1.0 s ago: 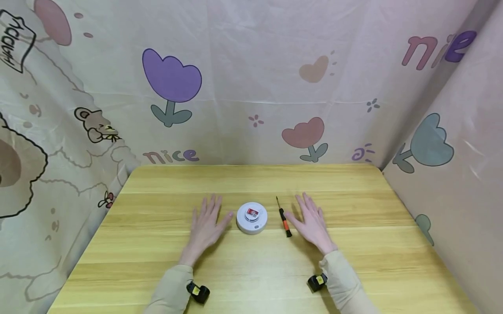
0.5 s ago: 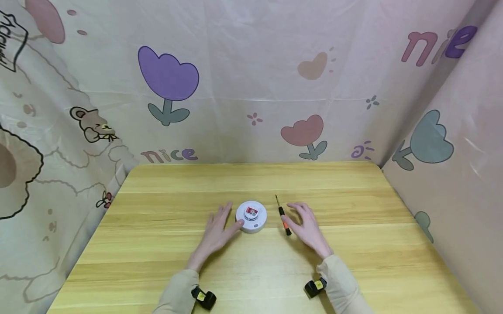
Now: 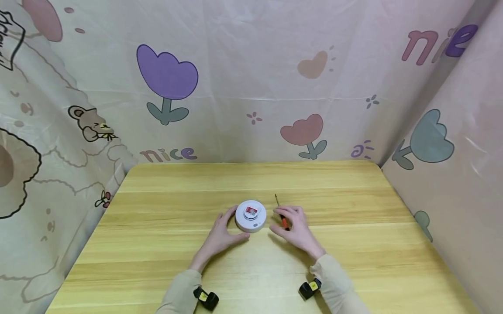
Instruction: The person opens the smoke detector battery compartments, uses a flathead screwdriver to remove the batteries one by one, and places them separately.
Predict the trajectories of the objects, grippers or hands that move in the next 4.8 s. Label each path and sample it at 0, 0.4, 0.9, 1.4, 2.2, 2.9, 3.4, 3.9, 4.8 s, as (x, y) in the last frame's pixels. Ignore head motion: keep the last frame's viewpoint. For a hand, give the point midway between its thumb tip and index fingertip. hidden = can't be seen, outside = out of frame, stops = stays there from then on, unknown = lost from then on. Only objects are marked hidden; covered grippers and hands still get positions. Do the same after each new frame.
left hand: (238, 223) (238, 224) (241, 227) (241, 226) (239, 222) (239, 215) (241, 212) (246, 217) (248, 220)
right hand: (268, 221) (258, 224) (260, 226) (263, 226) (279, 226) (279, 225) (265, 223) (259, 219) (260, 221)

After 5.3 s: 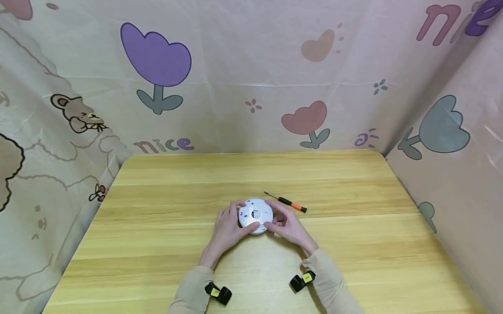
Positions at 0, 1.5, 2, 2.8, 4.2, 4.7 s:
white battery cover plate: (256, 215) (260, 213) (259, 214) (259, 214) (260, 212) (266, 208)
right hand: (260, 215) (265, 213) (265, 213) (261, 213) (262, 215) (272, 208)

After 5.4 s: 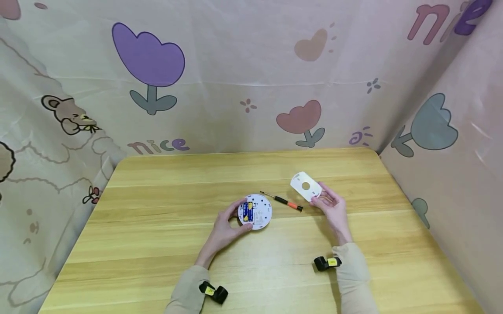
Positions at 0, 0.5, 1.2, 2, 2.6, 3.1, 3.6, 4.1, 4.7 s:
white battery cover plate: (306, 186) (313, 193) stops
right hand: (312, 193) (320, 198) (315, 201) (314, 201) (318, 196) (293, 203) (281, 205) stops

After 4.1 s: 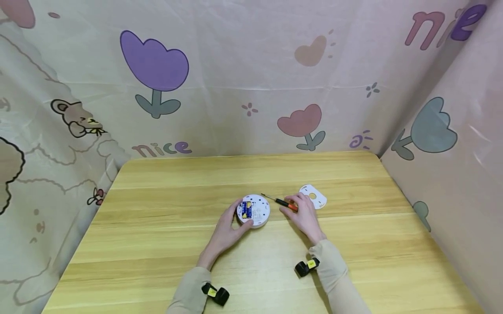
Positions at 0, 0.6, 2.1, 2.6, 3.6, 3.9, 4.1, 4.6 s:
black and orange screwdriver: (283, 203) (283, 203) (299, 192) (299, 195) (290, 194) (286, 196) (281, 196) (283, 193)
blue and yellow battery: (244, 210) (244, 210) (248, 206) (250, 207) (253, 206) stops
right hand: (278, 205) (280, 206) (297, 194) (297, 196) (286, 193) (279, 197) (274, 198) (275, 193)

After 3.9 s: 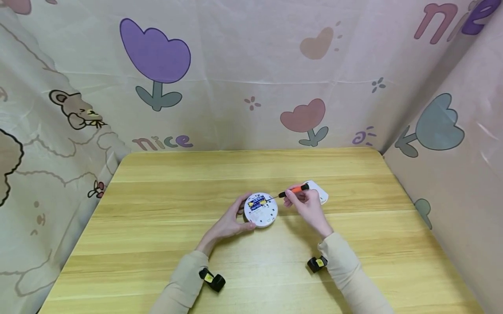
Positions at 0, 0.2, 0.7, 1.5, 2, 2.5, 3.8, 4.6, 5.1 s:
black and orange screwdriver: (288, 193) (283, 193) (285, 190) (286, 190) (289, 190) (289, 191) (300, 190) stops
blue and yellow battery: (258, 205) (258, 204) (259, 203) (259, 204) (259, 204) (260, 205) (284, 198) stops
blue and yellow battery: (256, 201) (257, 200) (257, 199) (258, 199) (258, 200) (258, 201) (263, 201) (271, 206) (273, 212)
right hand: (281, 194) (276, 194) (278, 189) (279, 190) (285, 189) (286, 190) (297, 187) stops

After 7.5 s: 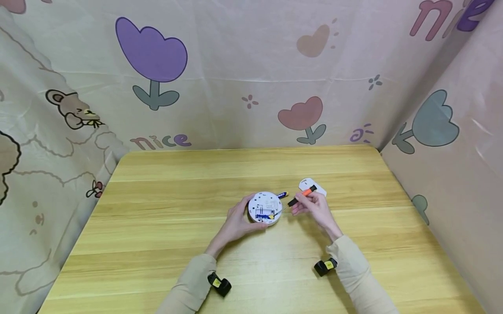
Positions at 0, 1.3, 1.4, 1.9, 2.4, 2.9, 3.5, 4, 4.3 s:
black and orange screwdriver: (296, 201) (300, 201) (301, 200) (306, 198) (311, 195) (305, 193) (304, 199) stops
right hand: (290, 199) (297, 200) (298, 199) (304, 196) (309, 194) (302, 194) (303, 201) (300, 203) (292, 197)

